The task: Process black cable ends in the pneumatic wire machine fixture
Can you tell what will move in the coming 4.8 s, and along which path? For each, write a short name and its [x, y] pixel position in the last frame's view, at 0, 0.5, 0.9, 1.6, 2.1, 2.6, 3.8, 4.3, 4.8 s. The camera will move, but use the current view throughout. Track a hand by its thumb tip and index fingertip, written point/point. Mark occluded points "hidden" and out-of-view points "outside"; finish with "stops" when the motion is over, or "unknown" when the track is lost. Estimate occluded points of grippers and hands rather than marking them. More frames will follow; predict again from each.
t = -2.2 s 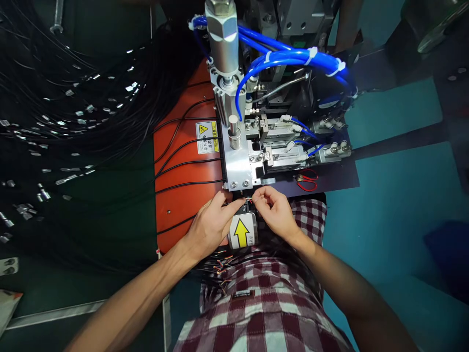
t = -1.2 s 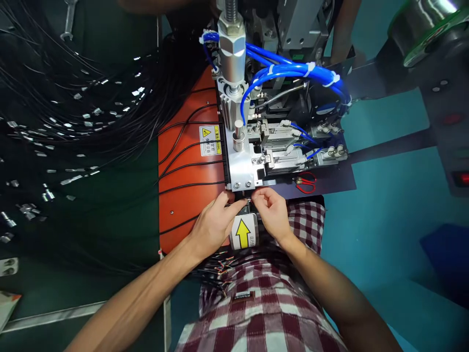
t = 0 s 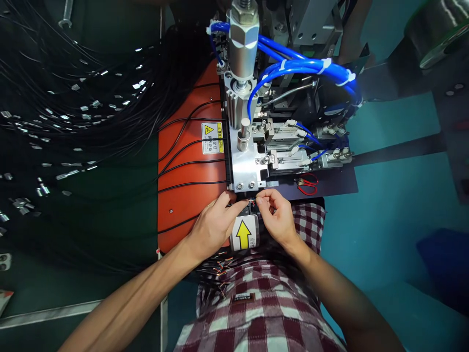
black cable with stripped end: [171, 228] [171, 228] [173, 227] [175, 227] [173, 228] [174, 227] [181, 225] stops

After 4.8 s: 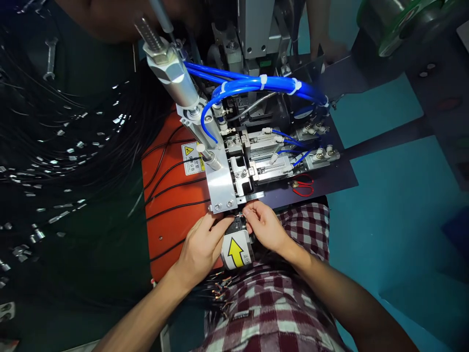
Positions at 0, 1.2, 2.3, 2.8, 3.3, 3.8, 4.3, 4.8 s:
black cable with stripped end: [163, 254] [163, 255] [165, 254] [161, 254] [163, 241] [158, 202] stops
black cable with stripped end: hidden hidden hidden hidden hidden hidden [169, 296] [76, 328]
left hand: [223, 229]/[235, 219] [222, 234]/[235, 218] [223, 232]/[236, 217] [207, 244]/[217, 223] [207, 250]/[213, 226] [180, 250]/[195, 235] [168, 298]/[182, 283] [68, 335]/[87, 318]
right hand: [243, 209]/[245, 217] [242, 211]/[245, 215] [244, 210]/[246, 217] [242, 211]/[246, 218] [261, 207]/[259, 210] [294, 223]/[289, 222] [282, 238]/[282, 241] [256, 270]/[253, 264]

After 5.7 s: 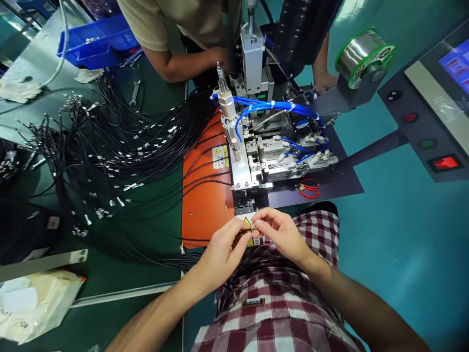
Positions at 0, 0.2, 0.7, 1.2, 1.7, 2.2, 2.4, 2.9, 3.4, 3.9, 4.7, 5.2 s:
left hand: [250, 235]/[254, 237] [250, 223]/[252, 226] [248, 216]/[247, 218] [249, 219]/[245, 223] [243, 213]/[243, 218] [249, 217]/[248, 216] [250, 218]/[248, 217] [249, 218]/[249, 218] [249, 221]/[247, 220] [249, 219]/[247, 225] [248, 220]/[247, 224] [254, 226]/[252, 229]
right hand: [255, 222]/[253, 222] [261, 211]/[256, 211] [253, 218]/[251, 214] [252, 220]/[250, 220] [246, 221]/[248, 226] [249, 222]/[250, 224] [253, 218]/[253, 218] [253, 218]/[254, 219] [252, 219]/[256, 224] [251, 222]/[253, 226] [254, 224]/[254, 226] [260, 225]/[259, 229]

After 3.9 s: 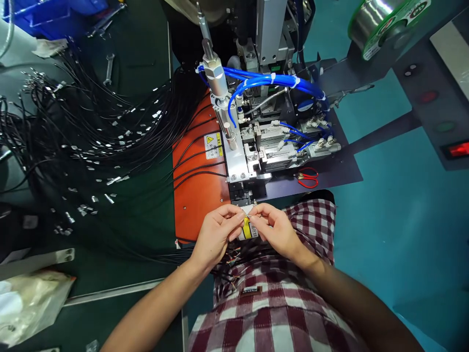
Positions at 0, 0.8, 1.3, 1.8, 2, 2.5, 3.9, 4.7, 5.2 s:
left hand: [246, 213]/[244, 219] [245, 214]/[244, 218] [251, 221]/[250, 223] [250, 217]/[248, 222] stops
right hand: [248, 216]/[250, 220] [252, 218]/[252, 220] [259, 219]/[257, 223] [258, 216]/[258, 221] [255, 218]/[256, 220] [249, 217]/[253, 220] stops

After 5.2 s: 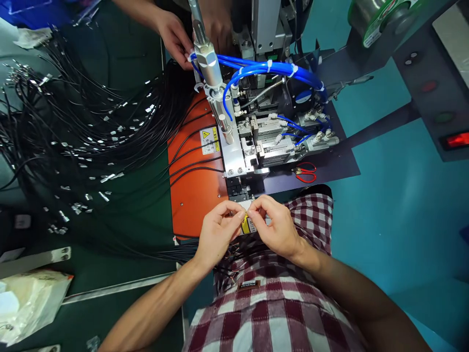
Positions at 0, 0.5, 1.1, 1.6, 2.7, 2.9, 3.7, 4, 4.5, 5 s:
black cable with stripped end: [185, 237] [185, 223] [184, 213] [184, 214] stops
left hand: [246, 212]/[244, 216] [241, 203]/[245, 203] [231, 197]/[242, 190] [232, 199]/[242, 191] [235, 199]/[243, 190] [234, 198]/[242, 190] [232, 197]/[244, 189] [232, 198]/[243, 190] [232, 202]/[243, 191] [235, 204]/[243, 191]
right hand: [250, 211]/[251, 217] [253, 196]/[257, 202] [250, 184]/[253, 191] [250, 185]/[253, 191] [252, 185]/[252, 189] [254, 186]/[253, 189] [247, 187]/[248, 191] [252, 185]/[252, 189] [251, 188]/[251, 195] [248, 191]/[249, 196]

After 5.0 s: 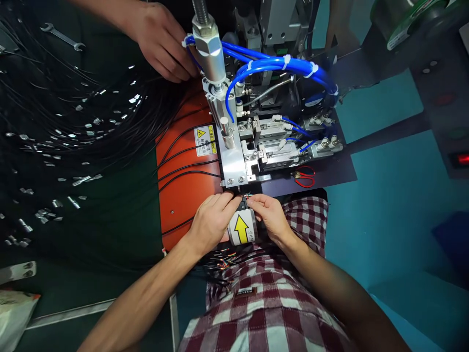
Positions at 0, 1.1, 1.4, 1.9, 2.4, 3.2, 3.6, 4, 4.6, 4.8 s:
left hand: [232, 212]/[241, 198] [230, 211]/[241, 198] [229, 211]/[240, 198] [227, 211]/[240, 198] [229, 209]/[240, 198] [230, 210]/[239, 198] [233, 210]/[242, 197] [234, 209]/[243, 197] [216, 219]/[221, 200] [207, 227]/[208, 204]
right hand: [247, 200]/[248, 204] [254, 196]/[253, 200] [253, 195]/[254, 200] [249, 191]/[251, 198] [254, 193]/[255, 201] [248, 191]/[250, 199] [249, 191]/[251, 198] stops

